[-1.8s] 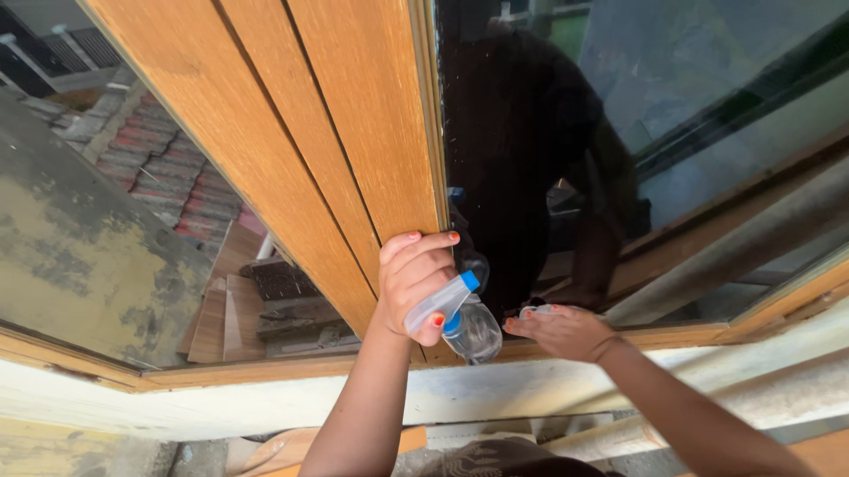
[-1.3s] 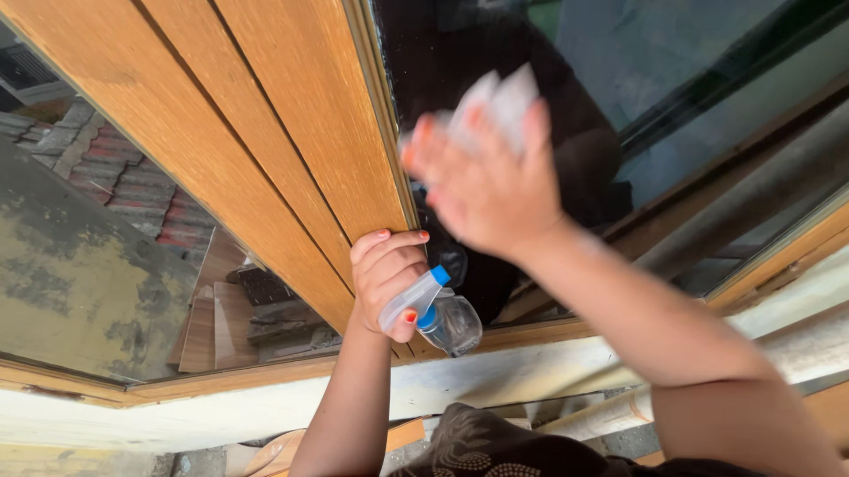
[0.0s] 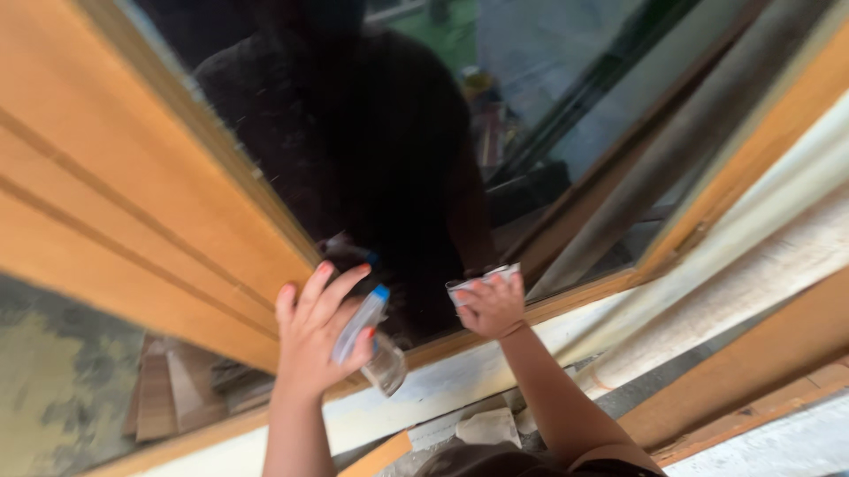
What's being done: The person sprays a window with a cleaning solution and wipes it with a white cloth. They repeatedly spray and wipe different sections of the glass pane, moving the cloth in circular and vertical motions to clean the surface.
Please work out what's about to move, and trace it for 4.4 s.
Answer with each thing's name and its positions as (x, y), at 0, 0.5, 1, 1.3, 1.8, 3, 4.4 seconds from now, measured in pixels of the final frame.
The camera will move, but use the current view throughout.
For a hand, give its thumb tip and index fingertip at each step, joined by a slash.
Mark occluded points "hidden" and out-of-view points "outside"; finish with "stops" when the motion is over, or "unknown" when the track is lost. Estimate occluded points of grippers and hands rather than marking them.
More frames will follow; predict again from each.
white cloth: (483, 281) (554, 272) (610, 244) (494, 289) (641, 179) (498, 247) (650, 182)
right hand: (466, 297)/(469, 277) (560, 270)/(588, 258) (619, 244)/(646, 236) (481, 295)/(521, 275) (623, 189)/(673, 155) (468, 267)/(490, 235) (628, 191)/(670, 160)

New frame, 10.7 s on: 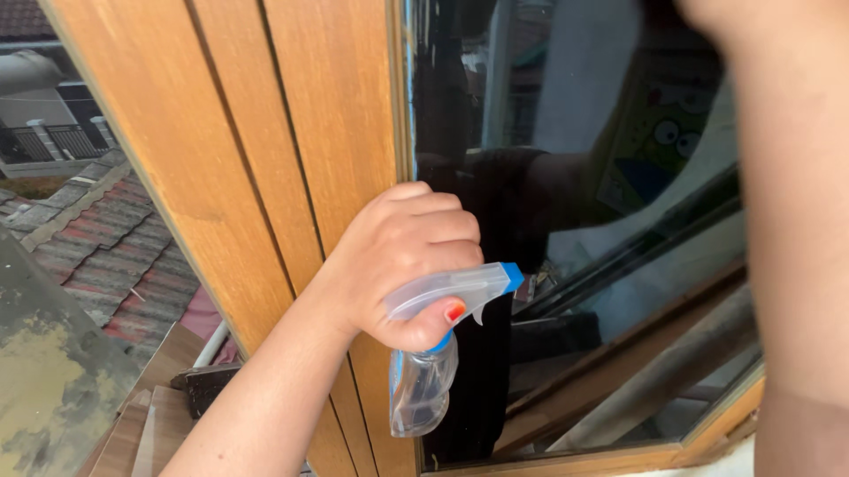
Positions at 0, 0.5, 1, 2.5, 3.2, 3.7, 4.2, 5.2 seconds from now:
clear spray bottle with blue nozzle: (430, 342) (437, 334) (448, 324) (494, 446) (502, 473) (503, 464) (449, 463) (451, 472)
white cloth: hidden (631, 283) hidden (561, 376) (537, 389) (619, 378) (675, 293) (501, 288)
left hand: (461, 314)/(456, 276) (471, 304)/(471, 260) (474, 292)/(467, 258) (488, 420)/(509, 417) (524, 462)/(516, 452) (535, 460)/(509, 457) (474, 444)/(462, 441) (474, 459)/(469, 450)

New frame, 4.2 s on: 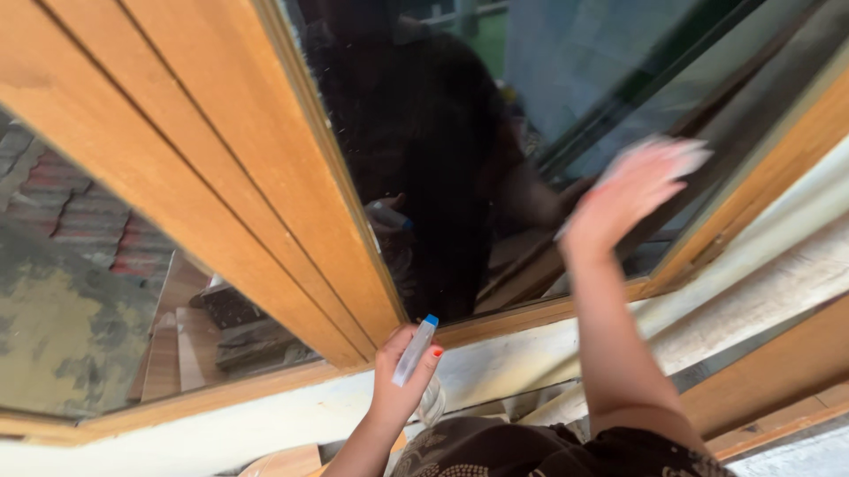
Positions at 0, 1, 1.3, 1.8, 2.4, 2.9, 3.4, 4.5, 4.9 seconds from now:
clear spray bottle with blue nozzle: (422, 368) (422, 377) (403, 388) (430, 379) (435, 380) (447, 377) (439, 373) (394, 384) (398, 374)
white cloth: (643, 170) (458, 190) (467, 308) (606, 140) (696, 152) (563, 285) (533, 185) (584, 292) (630, 99)
left hand: (444, 348)/(434, 347) (443, 362)/(440, 354) (421, 373)/(420, 365) (449, 362)/(447, 359) (452, 360)/(448, 362) (464, 363)/(461, 364) (453, 351)/(452, 355) (407, 361)/(408, 356) (409, 350)/(413, 345)
right hand: (615, 178)/(638, 157) (425, 235)/(402, 212) (447, 326)/(425, 311) (568, 151)/(627, 117) (698, 150)/(764, 123) (519, 279)/(527, 255) (498, 211)/(528, 172) (555, 274)/(579, 253) (606, 98)/(665, 61)

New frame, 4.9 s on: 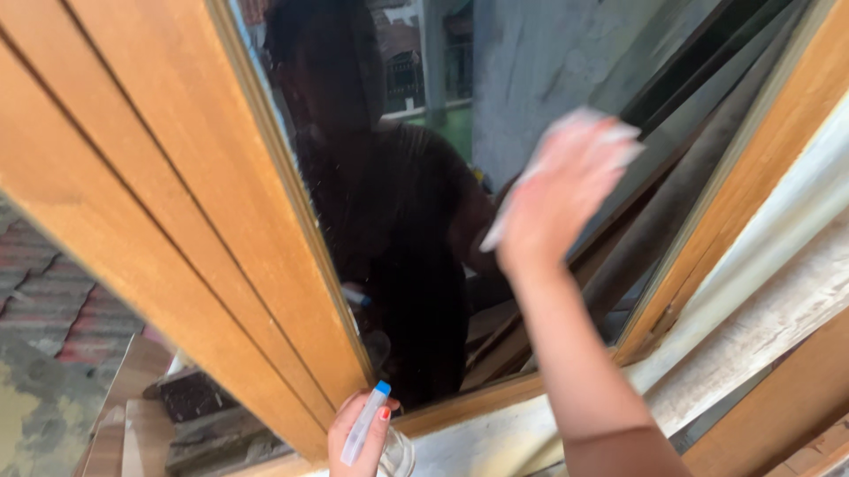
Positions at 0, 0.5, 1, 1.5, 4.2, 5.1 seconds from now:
clear spray bottle with blue nozzle: (375, 433) (374, 442) (380, 437) (357, 386) (361, 380) (362, 371)
white cloth: (565, 166) (610, 258) (479, 258) (633, 82) (332, 9) outside
left hand: (386, 407)/(390, 402) (387, 423)/(389, 415) (391, 415)/(394, 409) (377, 379)/(367, 363) (365, 372)/(360, 344) (370, 359)/(366, 340)
right hand: (545, 165)/(589, 135) (606, 257)/(646, 232) (455, 287)/(446, 256) (630, 66)/(680, 40) (312, 60)/outside (444, 89)/(431, 21)

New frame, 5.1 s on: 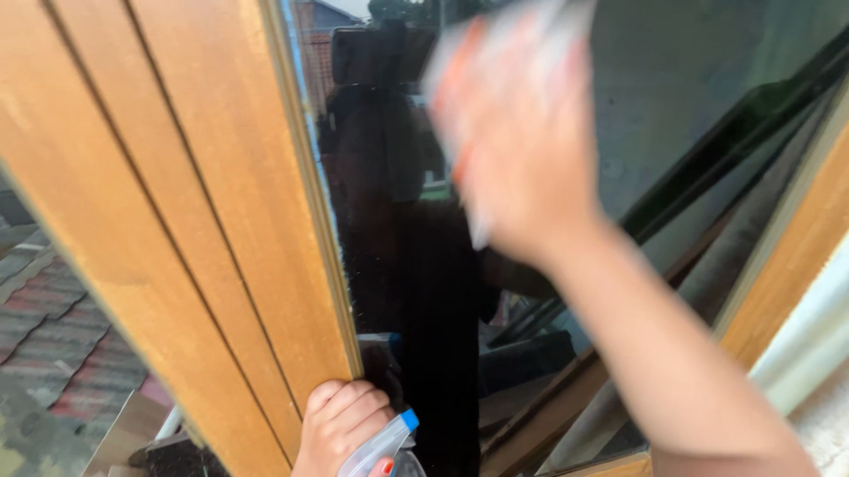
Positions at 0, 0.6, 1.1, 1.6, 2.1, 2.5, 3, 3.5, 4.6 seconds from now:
clear spray bottle with blue nozzle: (385, 450) (384, 449) (380, 442) (392, 425) (394, 447) (388, 466) (398, 463) (396, 468) (387, 465)
white cloth: (504, 80) (754, 49) (440, 295) outside (512, 303) (479, 206) (607, 356) (486, 405) (621, 348)
left hand: (394, 438)/(390, 415) (393, 436)/(384, 416) (391, 443)/(382, 414) (381, 406)/(376, 415) (399, 460)/(397, 417) (388, 458)/(389, 421) (400, 449)/(399, 411) (395, 456)/(392, 415) (383, 457)/(379, 414)
right hand: (484, 169)/(477, 110) outside (417, 358)/(370, 330) outside (491, 346)/(482, 323) (438, 257)/(449, 203) (598, 348)/(639, 326) (456, 428)/(457, 406) (614, 348)/(658, 324)

